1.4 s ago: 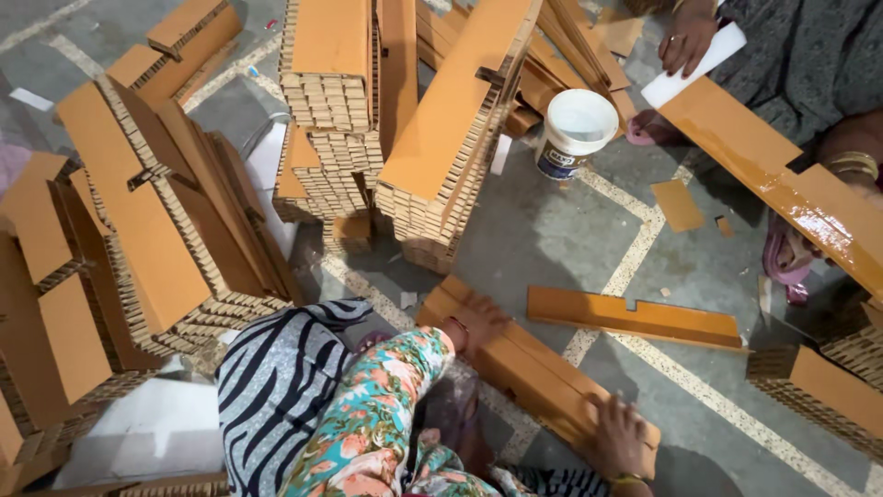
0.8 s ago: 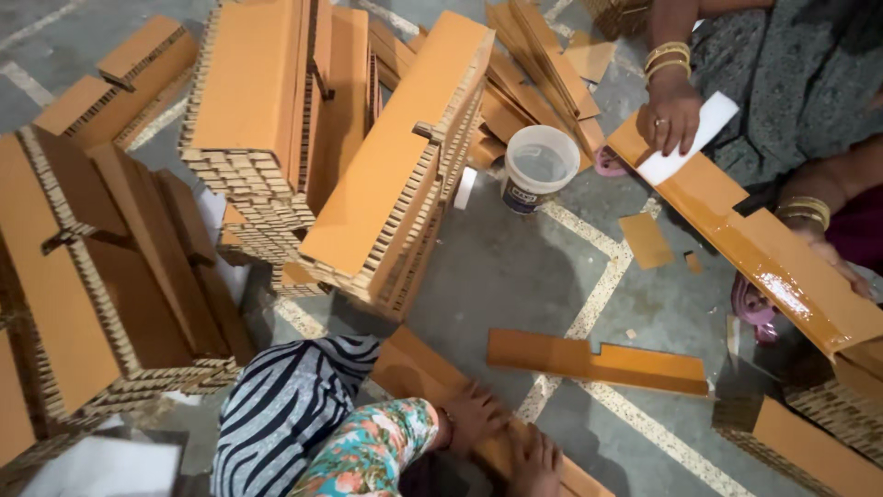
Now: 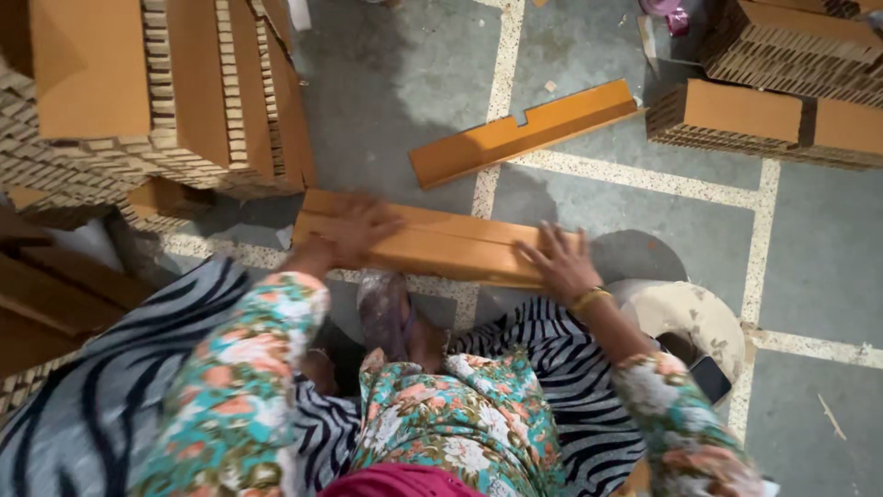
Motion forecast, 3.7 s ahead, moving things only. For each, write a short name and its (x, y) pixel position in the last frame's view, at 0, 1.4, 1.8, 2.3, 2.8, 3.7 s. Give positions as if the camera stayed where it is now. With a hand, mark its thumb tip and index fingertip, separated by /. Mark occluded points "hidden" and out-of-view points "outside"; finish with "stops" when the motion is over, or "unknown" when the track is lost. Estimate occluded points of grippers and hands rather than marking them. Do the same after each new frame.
honeycomb cardboard block with glued cover: (439, 243) (441, 244) (446, 241) (485, 213) (561, 152) (118, 203)
left hand: (373, 262)/(404, 222) (425, 270)/(441, 216) (433, 270)/(444, 216) (470, 244)/(472, 170) (504, 258)/(541, 212) outside/(2, 44)
right hand: (536, 282)/(514, 241) (449, 272)/(454, 221) (449, 268)/(453, 216) (513, 318)/(521, 299) (518, 339)/(601, 273) (202, 365)/(249, 134)

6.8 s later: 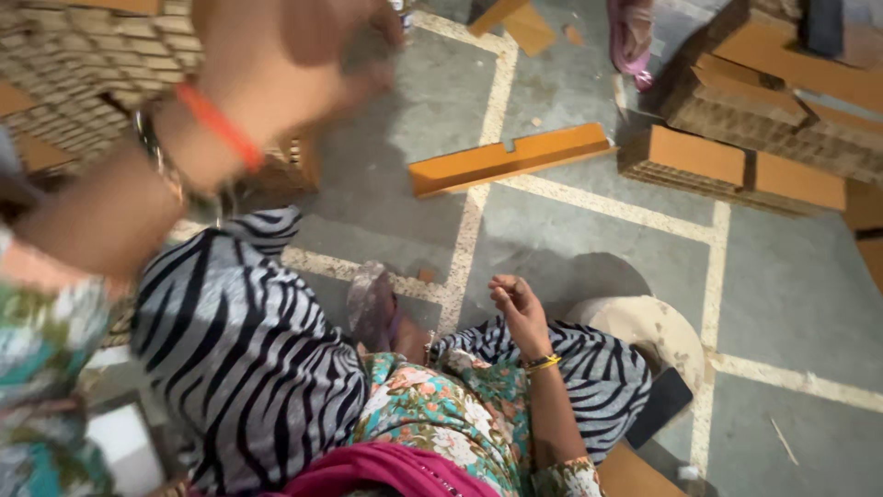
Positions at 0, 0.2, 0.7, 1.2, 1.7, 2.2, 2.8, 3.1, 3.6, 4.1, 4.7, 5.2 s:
thin notched orange cardboard strip: (510, 160) (510, 160) (510, 160) (510, 160) (510, 160) (510, 160) (510, 160) (510, 160) (504, 154) (517, 160) (536, 231) (603, 228)
notched honeycomb cardboard block: (745, 168) (745, 168) (745, 168) (749, 164) (692, 203) (565, 200) (487, 242) (490, 249) stops
left hand: (390, 115)/(398, 85) (423, 277)/(433, 269) (420, 344)/(433, 330) (448, 295)/(452, 274) (460, 316)/(458, 285) (423, 244)/(411, 233) (369, 290)/(339, 290) (312, 333)/(321, 319) (347, 346)/(370, 328) (337, 333)/(368, 310) (495, 288)/(572, 178) (592, 277)/(650, 194)
right hand: (499, 291)/(496, 280) (496, 295)/(493, 284) (583, 216)/(591, 200) (652, 156)/(658, 142) (572, 230)/(573, 219) (516, 247)/(553, 173) (609, 295)/(625, 257) (556, 275)/(568, 232) (452, 204)/(441, 157) (449, 195)/(437, 166) (501, 249)/(573, 184) (561, 262)/(644, 190)

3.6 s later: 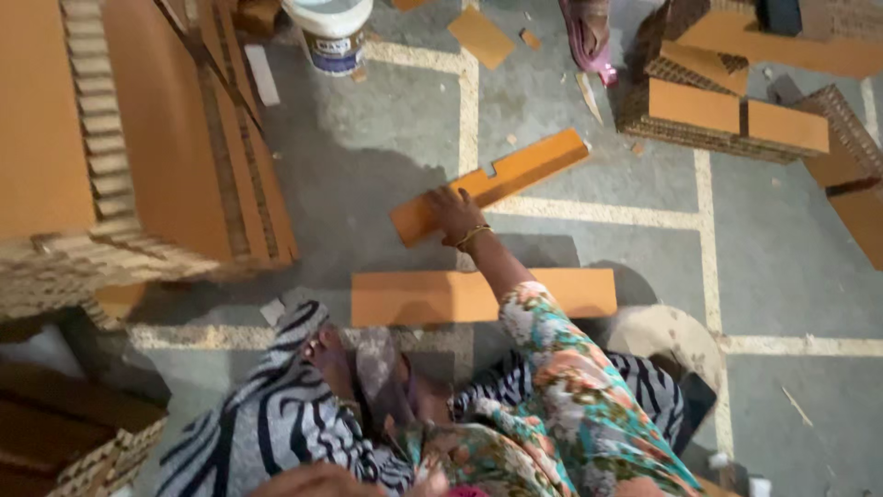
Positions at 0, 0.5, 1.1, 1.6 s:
thin notched orange cardboard strip: (491, 185) (504, 187) (569, 328) (634, 306)
left hand: outside/(410, 471) (378, 495)/(407, 461) (543, 411)/(622, 304) (641, 377)/(701, 297)
right hand: (445, 244)/(426, 198) (439, 234)/(421, 205) (531, 344)/(604, 275) (598, 352)/(675, 264)

